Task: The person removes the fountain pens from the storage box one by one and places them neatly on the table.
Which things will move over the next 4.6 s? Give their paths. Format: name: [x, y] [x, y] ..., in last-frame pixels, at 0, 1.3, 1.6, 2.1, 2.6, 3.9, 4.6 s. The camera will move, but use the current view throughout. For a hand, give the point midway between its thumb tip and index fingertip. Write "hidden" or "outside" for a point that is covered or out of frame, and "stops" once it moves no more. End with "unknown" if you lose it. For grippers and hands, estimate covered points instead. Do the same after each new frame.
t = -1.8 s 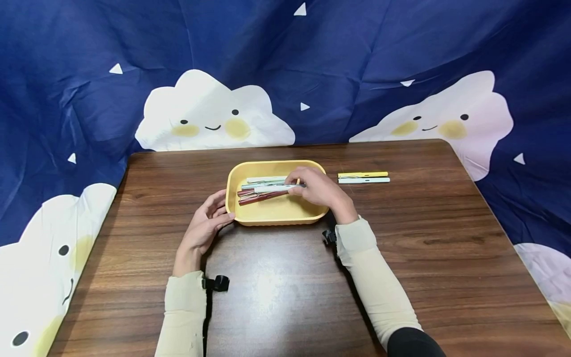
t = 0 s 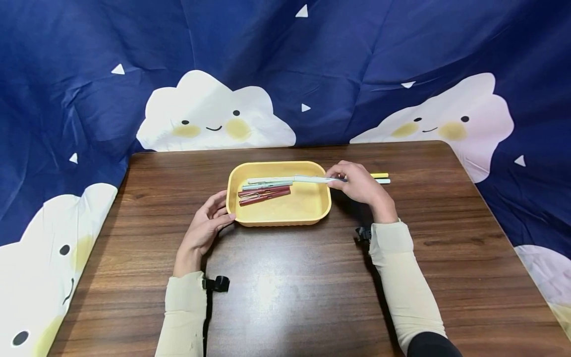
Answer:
light blue fountain pen: [319, 179] [345, 180] [352, 179] [360, 182] [366, 186] stops
right hand: [333, 182] [357, 181] [363, 181] [372, 184] [378, 185] [377, 186] [371, 181]

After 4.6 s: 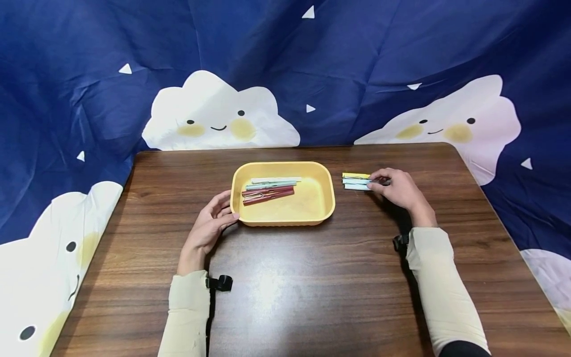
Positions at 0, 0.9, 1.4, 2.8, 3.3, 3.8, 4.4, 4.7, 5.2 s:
right hand: [375, 182] [357, 178] [342, 177] [293, 192] [278, 196] [274, 196] [273, 203] stops

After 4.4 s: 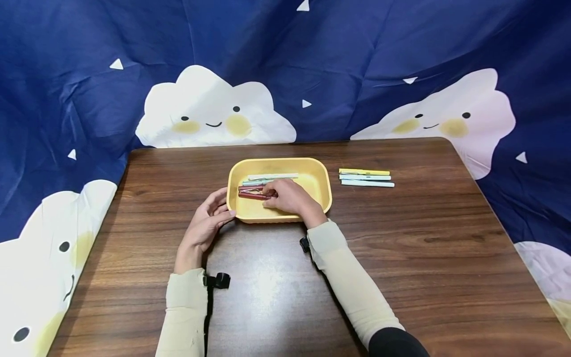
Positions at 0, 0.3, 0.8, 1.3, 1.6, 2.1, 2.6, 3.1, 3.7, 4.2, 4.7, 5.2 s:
dark red fountain pen: [264, 198] [264, 199] [263, 200] [262, 198] [262, 198] [267, 194] [272, 190] [282, 186] [297, 181] [312, 180] [326, 178] [340, 177]
right hand: [269, 200] [271, 200] [272, 201] [272, 199] [273, 197] [278, 195] [284, 191] [293, 187] [309, 181] [324, 181] [338, 180] [352, 178]

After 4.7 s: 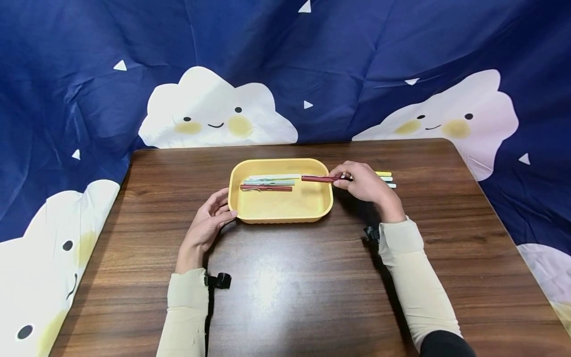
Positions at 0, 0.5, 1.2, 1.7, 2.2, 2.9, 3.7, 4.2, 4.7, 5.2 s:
dark red fountain pen: [327, 178] [342, 177] [357, 166] [363, 166] stops
right hand: [339, 181] [353, 179] [367, 169] [371, 165] [372, 167] [372, 165] [363, 155] [348, 157] [331, 165] [310, 173]

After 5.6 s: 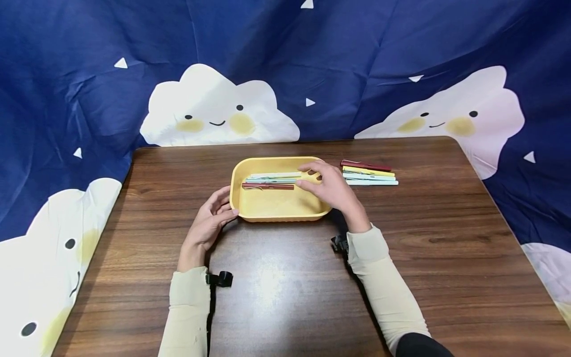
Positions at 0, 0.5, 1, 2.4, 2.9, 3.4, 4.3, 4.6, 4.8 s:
right hand: [304, 175] [294, 179] [280, 182] [268, 195] [272, 194] [272, 197] [269, 192] stops

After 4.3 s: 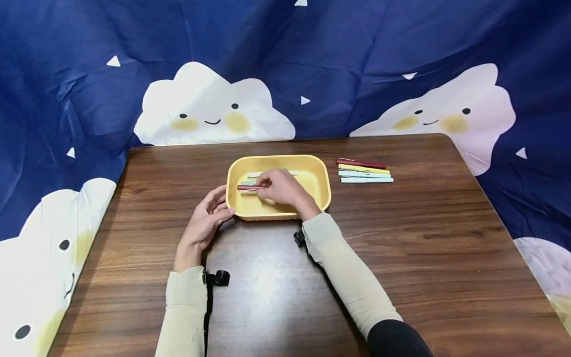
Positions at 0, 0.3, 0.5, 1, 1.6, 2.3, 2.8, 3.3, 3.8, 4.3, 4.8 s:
dark red fountain pen: [262, 187] [265, 187] [267, 186] [270, 184] [275, 182] [297, 179] [321, 177] [342, 177] [354, 181] [363, 187] [367, 186]
right hand: [265, 191] [267, 190] [269, 190] [272, 188] [278, 185] [300, 182] [325, 179] [343, 180] [356, 183] [363, 187] [367, 188]

